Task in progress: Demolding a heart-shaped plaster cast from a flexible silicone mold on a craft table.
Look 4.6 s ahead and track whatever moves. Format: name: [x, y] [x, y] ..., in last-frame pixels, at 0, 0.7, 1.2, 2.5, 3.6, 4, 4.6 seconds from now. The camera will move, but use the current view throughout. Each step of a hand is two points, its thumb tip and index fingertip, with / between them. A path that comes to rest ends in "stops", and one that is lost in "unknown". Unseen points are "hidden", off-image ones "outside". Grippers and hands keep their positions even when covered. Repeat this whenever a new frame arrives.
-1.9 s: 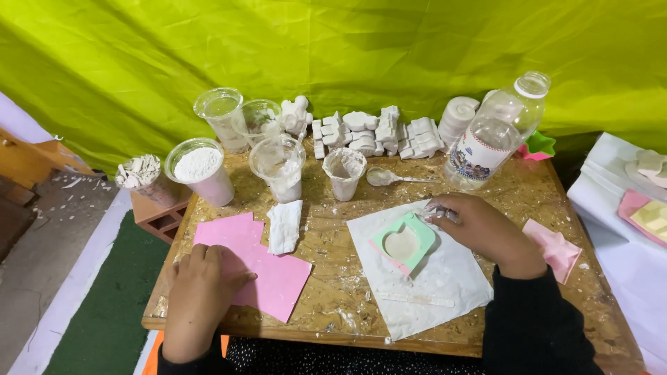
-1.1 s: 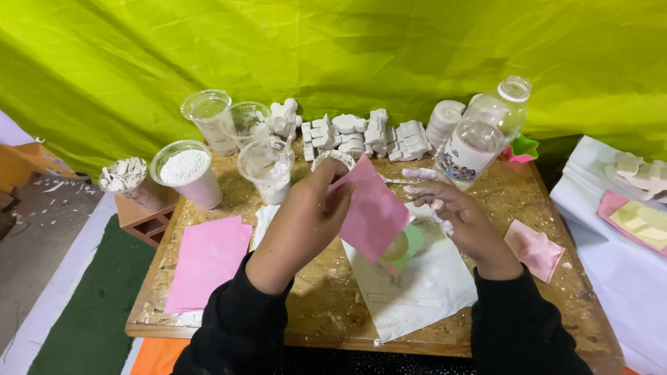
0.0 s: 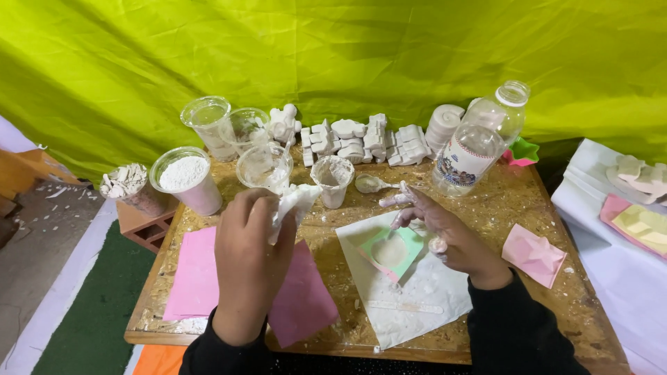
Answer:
pink paper sheet: [300, 295] [300, 295] [300, 295] [300, 295] [311, 276] [359, 148] [452, 155]
crumpled white tissue: [294, 206] [371, 212] [379, 218] [304, 235] [268, 238] stops
left hand: [294, 211]/[276, 209] [355, 209]/[365, 198] [377, 215]/[382, 204] [308, 245]/[294, 220] [291, 268]/[301, 249] [333, 218]/[351, 204] [389, 210]/[382, 196]
right hand: [436, 250]/[408, 185] [374, 251]/[364, 218] [374, 227]/[379, 233] [434, 201]/[431, 184] [430, 219]/[433, 212] [440, 204]/[429, 195] [472, 195]/[480, 178]

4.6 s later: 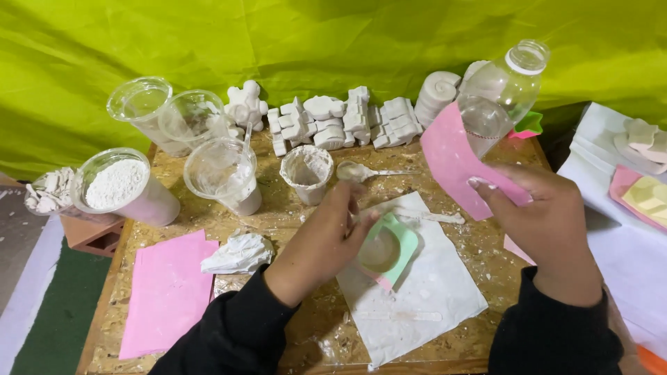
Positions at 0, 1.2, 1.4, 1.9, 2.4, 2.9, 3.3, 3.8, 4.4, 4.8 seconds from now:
pink paper sheet: [464, 165] [398, 252] [427, 178] [391, 228] [447, 324] [435, 193] [434, 188] [404, 213] [424, 273] [413, 262]
left hand: [376, 216]/[367, 196] [354, 230]/[352, 241] [362, 228]/[350, 237] [360, 232]/[348, 241] [366, 226]/[357, 238] [361, 229]/[356, 235] [357, 229]/[356, 236] [356, 229]/[354, 233] [364, 227]/[349, 237] [361, 228]/[346, 236]
right hand: [475, 188]/[484, 166] [450, 265]/[420, 243] [471, 190]/[470, 162] [444, 265]/[419, 250] [447, 292]/[413, 286] [478, 193]/[448, 165] [482, 195]/[462, 170] [442, 228]/[415, 224] [459, 217]/[430, 202] [456, 217]/[432, 219]

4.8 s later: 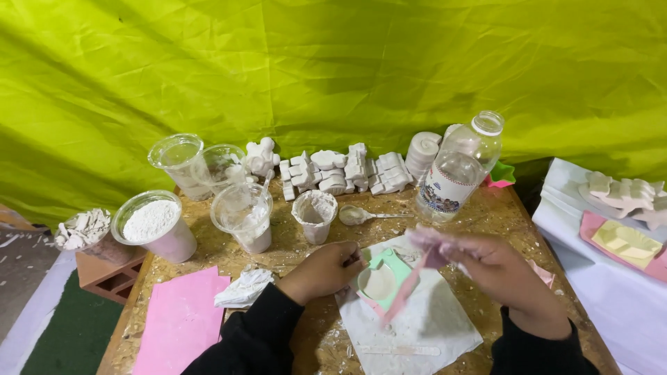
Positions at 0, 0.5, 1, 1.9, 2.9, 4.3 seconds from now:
pink paper sheet: [409, 283] [419, 215] [393, 279] [406, 347] [401, 254] [420, 209]
right hand: [444, 250]/[424, 253] [447, 232]/[432, 205] [436, 286]/[411, 277] [434, 313]/[402, 310] [438, 238]/[426, 229] [447, 228]/[435, 209]

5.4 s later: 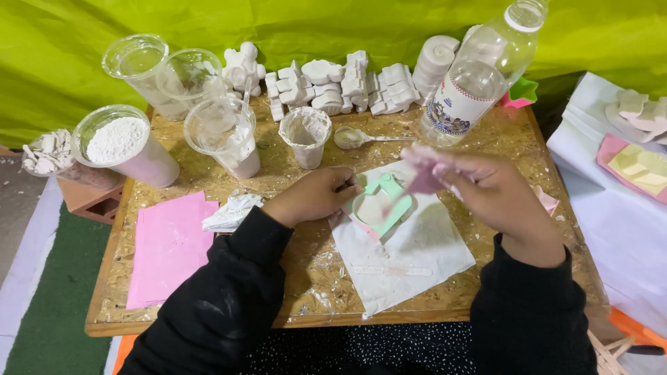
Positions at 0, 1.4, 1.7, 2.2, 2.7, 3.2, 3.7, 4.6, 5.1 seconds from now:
pink paper sheet: [417, 185] [431, 162] [418, 160] [440, 153] [402, 302] [415, 223] [413, 153] [445, 120] [404, 179]
left hand: [360, 189]/[349, 200] [358, 190]/[344, 201] [358, 189]/[348, 202] [357, 190]/[347, 202] [356, 190]/[347, 201] [358, 191]/[347, 203] [356, 189]/[348, 201] [350, 183]/[345, 198] [346, 183]/[348, 188]
right hand: [434, 171]/[415, 151] [452, 166]/[439, 146] [458, 152]/[446, 127] [460, 158]/[447, 136] [449, 262]/[411, 265] [444, 201]/[416, 186] [454, 152]/[449, 131] [477, 138]/[473, 112] [444, 186]/[416, 172]

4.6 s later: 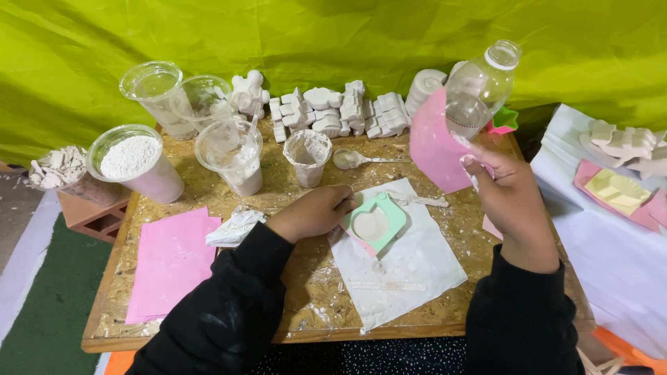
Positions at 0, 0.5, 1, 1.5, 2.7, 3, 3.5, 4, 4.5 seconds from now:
pink paper sheet: [438, 144] [401, 196] [400, 273] [402, 258] [393, 230] [423, 159] [390, 233] [402, 278] [413, 201]
left hand: [351, 200]/[345, 214] [346, 200]/[347, 205] [353, 199]/[342, 211] [344, 196]/[341, 209] [350, 216]/[346, 214] [346, 206]/[347, 216] [348, 204]/[347, 213] [351, 200]/[342, 213] [350, 206]/[350, 209]
right hand: [467, 160]/[463, 137] [438, 203]/[413, 190] [446, 256]/[417, 256] [443, 238]/[416, 224] [447, 224]/[420, 220] [456, 175]/[434, 155] [437, 239]/[416, 231] [435, 248]/[405, 240] [437, 242]/[406, 237]

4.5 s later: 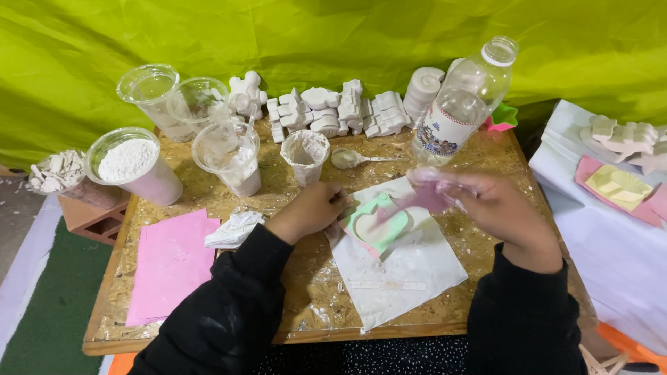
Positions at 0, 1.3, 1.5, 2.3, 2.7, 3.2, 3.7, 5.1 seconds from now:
pink paper sheet: [412, 200] [408, 169] [405, 288] [390, 257] [388, 237] [406, 272] [407, 191] [420, 185]
left hand: [349, 206]/[349, 210] [348, 200]/[336, 211] [348, 200]/[339, 212] [348, 200]/[339, 212] [349, 200]/[344, 213] [349, 202]/[345, 214] [348, 201]/[343, 215] [350, 205]/[349, 213]
right hand: [436, 241]/[405, 237] [442, 175]/[434, 157] [444, 261]/[418, 262] [438, 246]/[412, 241] [434, 232]/[411, 225] [425, 242]/[396, 238] [450, 182]/[439, 165] [442, 183]/[453, 160]

